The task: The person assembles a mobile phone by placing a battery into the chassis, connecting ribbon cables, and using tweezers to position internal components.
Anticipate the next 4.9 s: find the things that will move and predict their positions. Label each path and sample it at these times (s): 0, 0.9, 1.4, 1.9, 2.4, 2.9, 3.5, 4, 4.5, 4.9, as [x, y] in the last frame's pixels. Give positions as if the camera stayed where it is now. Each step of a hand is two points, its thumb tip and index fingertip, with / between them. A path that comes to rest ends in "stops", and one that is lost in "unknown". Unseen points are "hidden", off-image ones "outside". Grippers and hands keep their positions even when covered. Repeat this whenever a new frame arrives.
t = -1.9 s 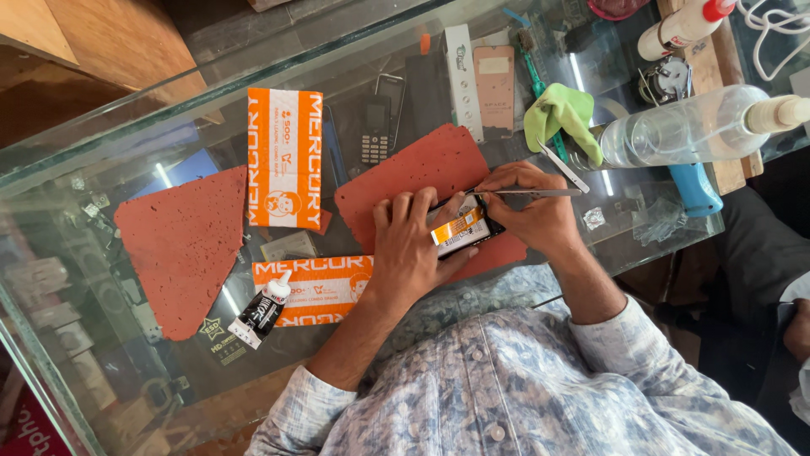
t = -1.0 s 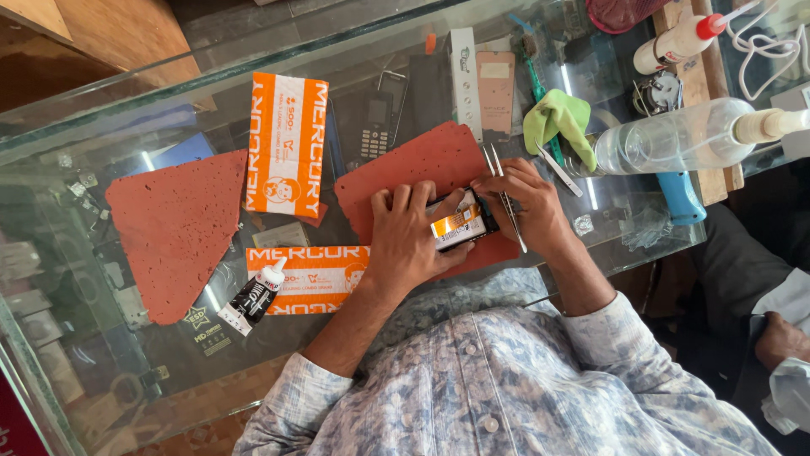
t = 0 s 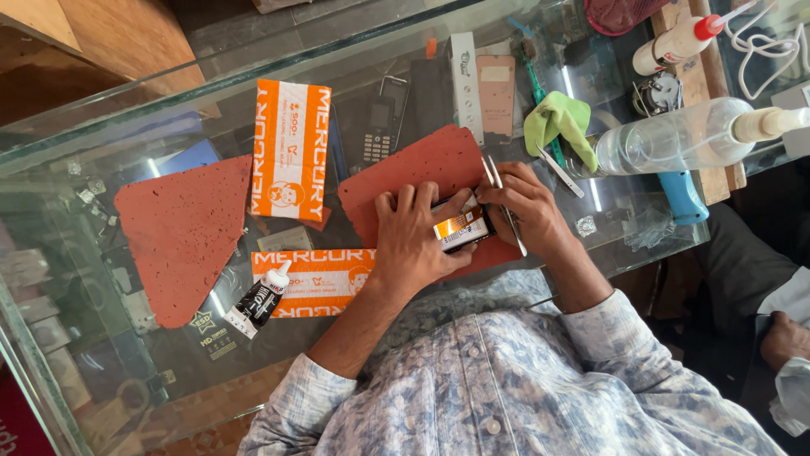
long silver tweezers: [505, 206] [521, 174] [515, 172] [554, 198] [543, 180] [533, 160] stops
left hand: [470, 247]/[466, 190] [472, 245]/[470, 186] [470, 244]/[471, 187] [472, 245]/[472, 182] [468, 245]/[466, 186] [465, 263]/[430, 192] [430, 206]/[426, 194] [439, 192]/[434, 190] [446, 192]/[432, 192] [458, 187]/[442, 188]
right hand: [497, 204]/[486, 195] [487, 181]/[494, 166] [484, 187]/[489, 164] [528, 181]/[522, 173] [544, 186]/[527, 155] [502, 202]/[497, 179] [489, 202]/[478, 184] stops

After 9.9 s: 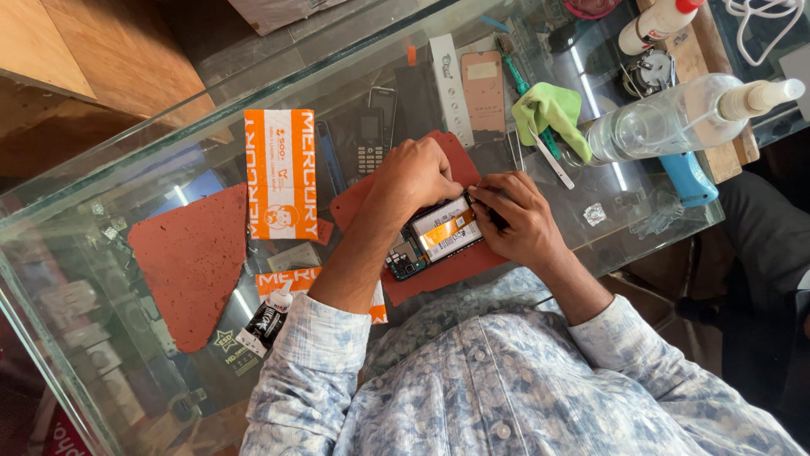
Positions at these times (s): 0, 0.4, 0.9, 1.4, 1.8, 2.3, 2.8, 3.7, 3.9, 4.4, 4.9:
open smartphone with white battery and orange ribbon cable: [438, 234] [438, 234] [440, 234] [443, 233] [436, 239] [421, 248] stops
left hand: [454, 192]/[442, 188] [458, 191]/[443, 187] [465, 186]/[448, 185] [466, 189]/[452, 186] [445, 180]/[435, 186] [398, 271]/[387, 256] [402, 275]/[390, 255] stops
right hand: [478, 207]/[472, 190] [478, 207]/[475, 192] [479, 206]/[477, 193] [491, 204]/[487, 192] [512, 203]/[500, 193] [431, 264]/[417, 251] [431, 258]/[409, 250] [431, 263]/[419, 252] [429, 265]/[420, 253] [431, 258]/[408, 249] [428, 259]/[413, 250]

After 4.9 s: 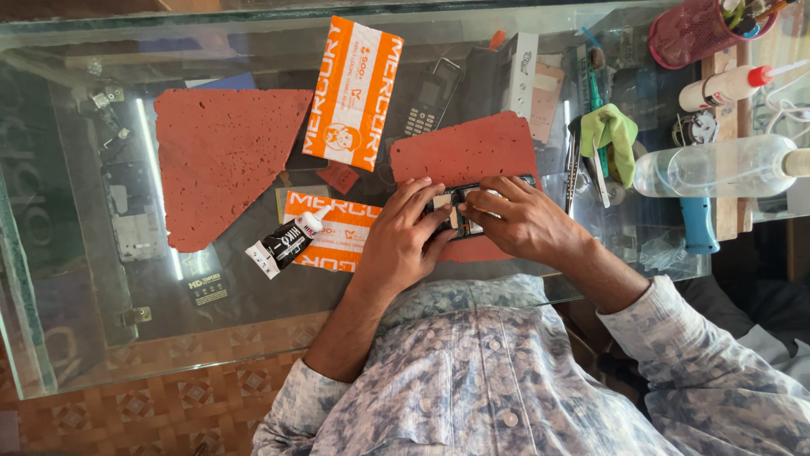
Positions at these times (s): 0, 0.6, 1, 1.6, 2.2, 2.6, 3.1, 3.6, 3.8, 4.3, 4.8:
left hand: [451, 232]/[447, 211] [452, 234]/[447, 211] [458, 250]/[449, 211] [462, 242]/[452, 210] [462, 244]/[449, 212] [462, 243]/[449, 211] [462, 245]/[449, 212] [463, 245]/[451, 212] [463, 244]/[452, 211] [450, 248]/[451, 209] [456, 247]/[450, 213]
right hand: [477, 225]/[466, 211] [478, 224]/[479, 216] [462, 206]/[467, 180] [464, 206]/[468, 178] [472, 219]/[466, 180] [467, 218]/[464, 176] [470, 223]/[462, 177] [471, 221]/[464, 176] [469, 220]/[462, 176] [561, 183]/[570, 161] [572, 176]/[585, 172]

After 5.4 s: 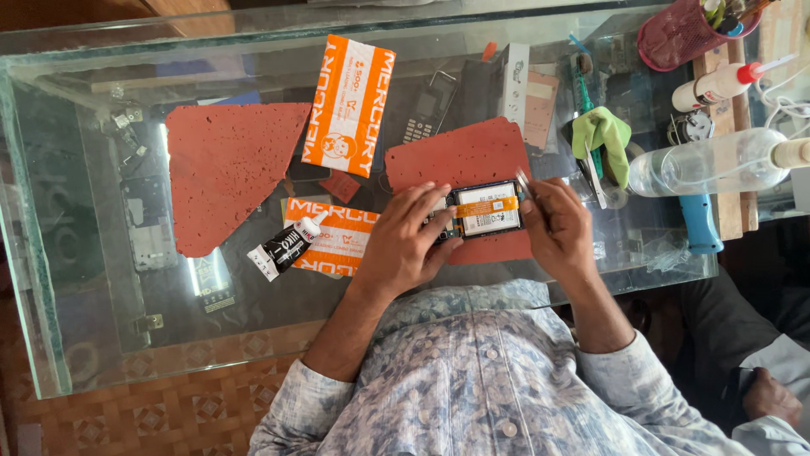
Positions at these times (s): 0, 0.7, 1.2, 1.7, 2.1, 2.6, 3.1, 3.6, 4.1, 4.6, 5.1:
open smartphone with white battery and orange ribbon cable: [477, 210] [481, 208] [479, 211] [477, 212] [482, 212] [480, 211] [491, 194] [486, 220] [469, 275] [483, 283] [490, 327]
long silver tweezers: [529, 193] [532, 209] [533, 208] [503, 231] [598, 239] [516, 248] [525, 255] [524, 286] [557, 340] [609, 349] [628, 362]
left hand: [458, 241]/[447, 213] [458, 238]/[453, 211] [459, 241]/[454, 212] [449, 241]/[452, 211] [456, 252]/[448, 187] [458, 250]/[445, 177] [497, 227]/[441, 148] [450, 197]/[463, 155] [430, 199]/[461, 215] [451, 200]/[489, 218] [482, 237]/[550, 260]
right hand: [526, 204]/[523, 191] [534, 210]/[519, 187] [534, 212]/[521, 188] [500, 242]/[492, 223] [561, 228]/[560, 204] [496, 238]/[493, 217] [502, 220]/[516, 205] [495, 249]/[513, 224] [504, 299]/[519, 285] [538, 316]/[550, 304] [552, 336]/[576, 332]

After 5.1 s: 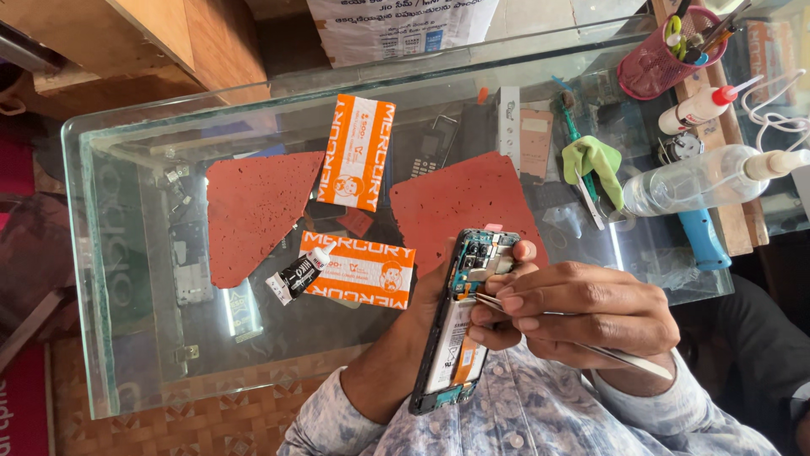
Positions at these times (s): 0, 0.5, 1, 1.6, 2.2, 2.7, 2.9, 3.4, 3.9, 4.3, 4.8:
left hand: [451, 243]/[513, 261] [452, 252]/[514, 277] [451, 253]/[514, 276] [452, 250]/[518, 276] [453, 249]/[521, 273] [452, 251]/[519, 274] [454, 250]/[516, 277] [454, 248]/[514, 278] [453, 247]/[513, 279] [453, 250]/[523, 277] [454, 253]/[523, 276]
right hand: [514, 324]/[531, 317] [515, 336]/[524, 319] stops

